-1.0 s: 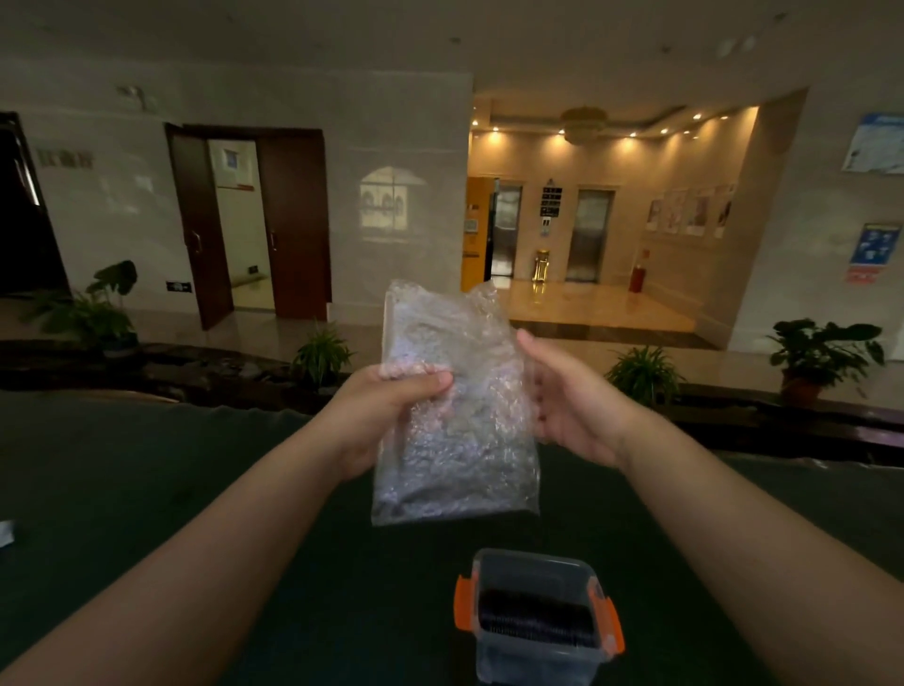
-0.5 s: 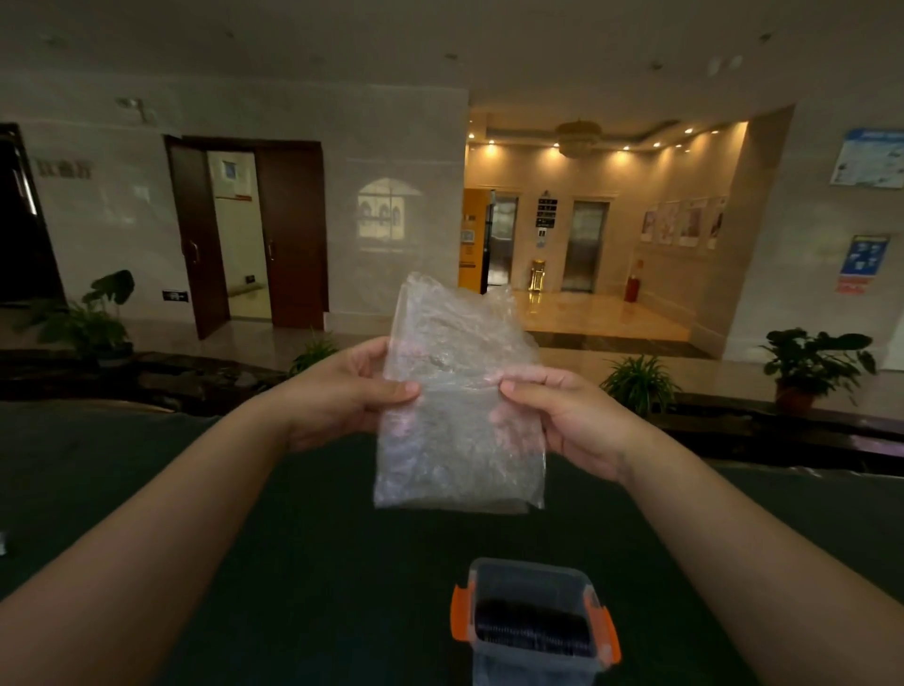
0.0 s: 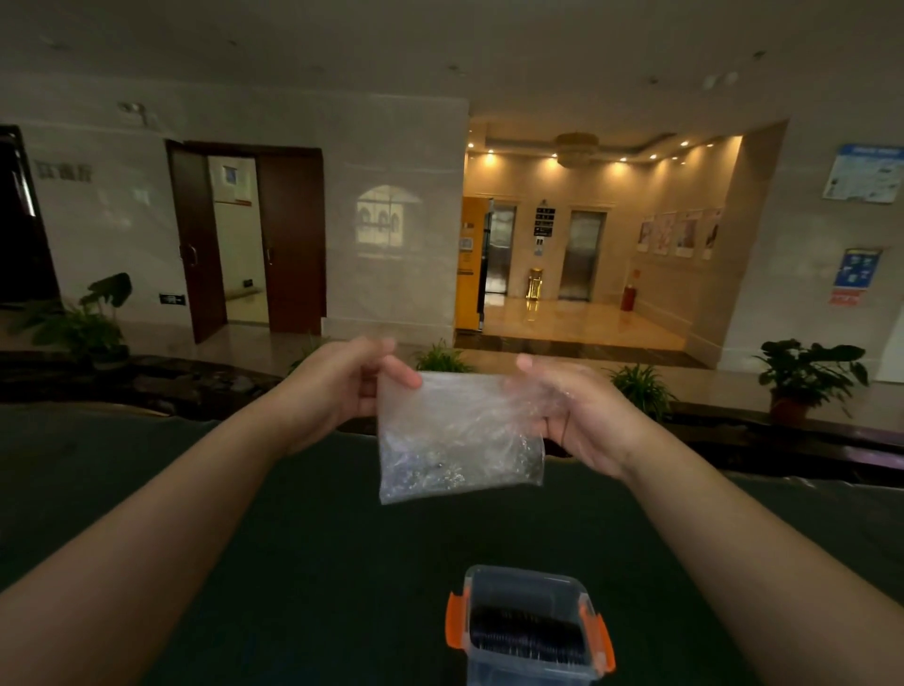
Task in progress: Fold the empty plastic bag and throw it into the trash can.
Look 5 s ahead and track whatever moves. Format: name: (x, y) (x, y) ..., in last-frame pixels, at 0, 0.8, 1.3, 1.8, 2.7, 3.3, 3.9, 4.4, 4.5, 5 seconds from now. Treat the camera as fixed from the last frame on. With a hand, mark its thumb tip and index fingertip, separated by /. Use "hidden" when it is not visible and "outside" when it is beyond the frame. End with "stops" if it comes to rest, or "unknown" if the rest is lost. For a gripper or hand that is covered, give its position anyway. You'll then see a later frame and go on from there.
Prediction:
clear plastic bag: (460, 433) (466, 379) (472, 352) (470, 368) (479, 401) (706, 573) outside outside outside outside
left hand: (403, 350)/(417, 387) (475, 381)/(470, 368) (450, 347)/(455, 337) (417, 327)/(428, 347) (472, 392)/(481, 380) (686, 564)/(682, 545) outside outside outside outside
right hand: (517, 368)/(496, 381) (525, 310)/(496, 338) (501, 354)/(485, 350) (525, 322)/(492, 339) (496, 406)/(485, 394) (751, 561)/(727, 552) outside outside outside outside

